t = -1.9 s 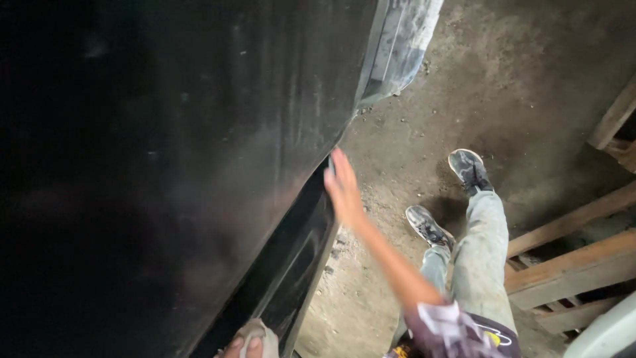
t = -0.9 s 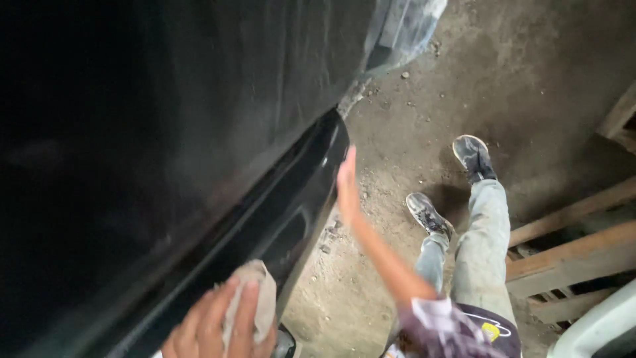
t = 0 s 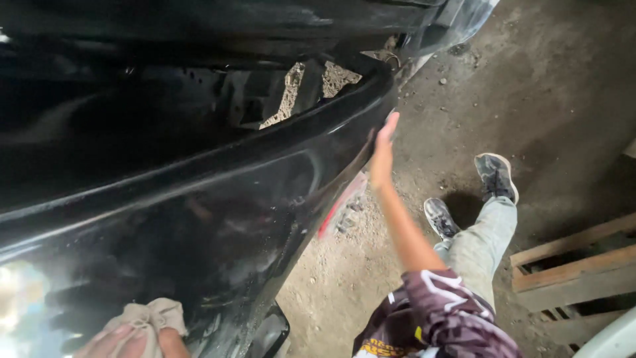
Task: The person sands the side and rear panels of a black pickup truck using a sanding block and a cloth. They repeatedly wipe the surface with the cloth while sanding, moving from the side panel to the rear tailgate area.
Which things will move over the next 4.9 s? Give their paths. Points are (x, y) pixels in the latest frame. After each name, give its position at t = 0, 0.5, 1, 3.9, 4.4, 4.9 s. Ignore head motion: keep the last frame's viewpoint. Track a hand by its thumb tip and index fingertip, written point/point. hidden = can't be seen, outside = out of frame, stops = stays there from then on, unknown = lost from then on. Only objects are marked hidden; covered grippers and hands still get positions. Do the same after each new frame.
beige cloth rag: (209, 287) (163, 320) (162, 311) hidden hidden outside
blue-gray sandpaper sanding pad: (386, 124) (372, 148) (368, 138) (311, 205) (352, 164) (353, 178)
right hand: (375, 144)/(388, 123) (363, 157)/(366, 137) (363, 155)/(350, 157) (314, 222)/(314, 177) (345, 178)/(353, 147) (348, 195)/(367, 161)

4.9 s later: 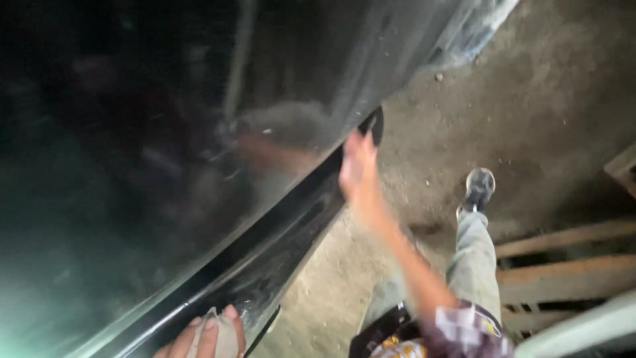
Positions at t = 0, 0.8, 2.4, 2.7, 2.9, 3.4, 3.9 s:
beige cloth rag: (217, 336) outside hidden (297, 174) (360, 133) outside outside
blue-gray sandpaper sanding pad: (350, 154) (384, 118) (307, 94) (365, 164) (412, 124) outside outside
left hand: (231, 318)/(235, 319) (180, 330)/(141, 338) unknown
right hand: (344, 169)/(364, 139) (377, 127)/(394, 101) (308, 118)/(304, 71) (370, 163)/(356, 153) (421, 122)/(408, 124) outside outside

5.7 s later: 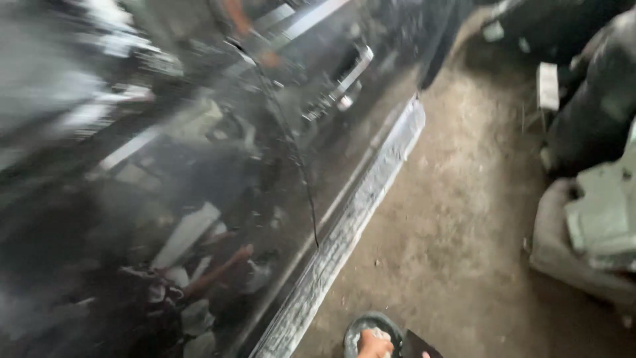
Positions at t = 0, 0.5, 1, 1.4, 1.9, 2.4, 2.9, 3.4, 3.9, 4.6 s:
beige cloth rag: (382, 340) outside outside outside outside hidden hidden hidden hidden hidden

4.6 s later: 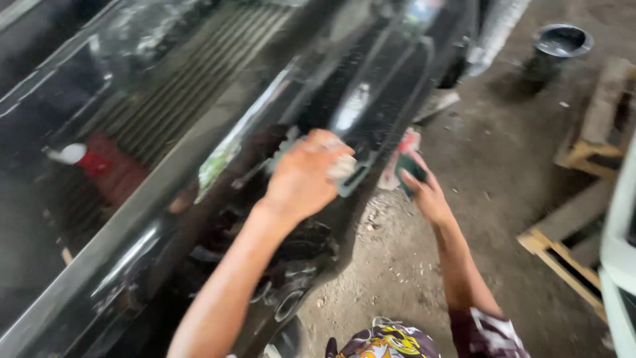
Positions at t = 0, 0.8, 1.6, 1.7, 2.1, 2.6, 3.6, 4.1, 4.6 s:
beige cloth rag: (341, 165) (236, 142) (139, 197) (140, 200) (164, 166) (203, 124) (252, 167) (223, 214) (223, 214)
blue-gray sandpaper sanding pad: (408, 171) (278, 163) (141, 236) (149, 227) (177, 197) outside (320, 92) (298, 134) (388, 75)
left hand: (331, 173)/(347, 156) (217, 160)/(200, 143) (102, 224)/(79, 212) (102, 225)/(80, 213) (121, 176)/(106, 169) (112, 24)/(86, 15) (234, 92)/(191, 91) (342, 248)/(333, 240) (420, 251)/(414, 253)
right hand: (406, 174)/(409, 149) (273, 178)/(266, 145) (147, 228)/(122, 201) (165, 204)/(146, 177) (184, 209)/(155, 177) (344, 5)/outside (310, 57)/(303, 14) (283, 165)/(275, 137) (388, 74)/(385, 43)

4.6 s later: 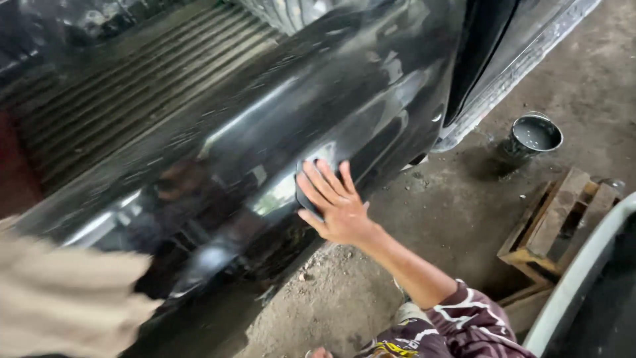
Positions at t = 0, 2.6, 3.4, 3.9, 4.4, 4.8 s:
blue-gray sandpaper sanding pad: (312, 189) (431, 136) (430, 133) (399, 205) (367, 269) (307, 329)
left hand: (319, 348)/(314, 347) (578, 308)/(552, 311) (385, 324)/(393, 337) (370, 321)/(377, 330) (392, 311)/(349, 303) (319, 346)/(277, 337)
right hand: (315, 186)/(318, 153) (421, 151)/(429, 116) (422, 151)/(420, 120) (408, 203)/(389, 191) (359, 264)/(344, 260) (270, 307)/(227, 295)

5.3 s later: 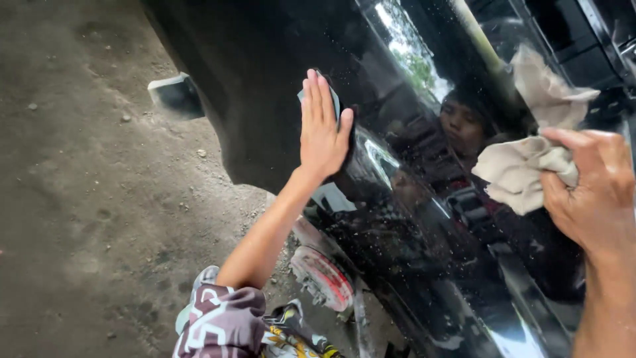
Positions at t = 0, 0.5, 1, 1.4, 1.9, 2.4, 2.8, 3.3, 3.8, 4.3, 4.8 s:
beige cloth rag: (522, 171) (533, 136) (559, 138) (565, 130) (595, 133) (610, 149) (604, 139) (589, 142) (591, 137) (603, 136) (621, 137)
blue-gray sandpaper sanding pad: (319, 101) (355, 135) (442, 162) (398, 113) (439, 191) (401, 173) (400, 167) (366, 129) (324, 60) (373, 42) (468, 122)
left hand: (357, 120)/(331, 87) (377, 149)/(354, 105) (425, 163)/(407, 105) (412, 133)/(398, 73) (433, 198)/(438, 156) (415, 203)/(426, 175) (413, 184)/(414, 146) (398, 166)/(400, 150) (350, 91)/(345, 64) (414, 69)/(400, 22) (472, 148)/(484, 79)
right hand: (546, 160)/(552, 134) (526, 124)/(561, 127) (524, 157)/(553, 111) (507, 150)/(547, 125) (533, 150)/(570, 120) (539, 164)/(566, 131) (541, 151)/(574, 119) (537, 156)/(566, 118) (537, 153)/(571, 114) (538, 154)/(569, 114) (557, 142)/(583, 123)

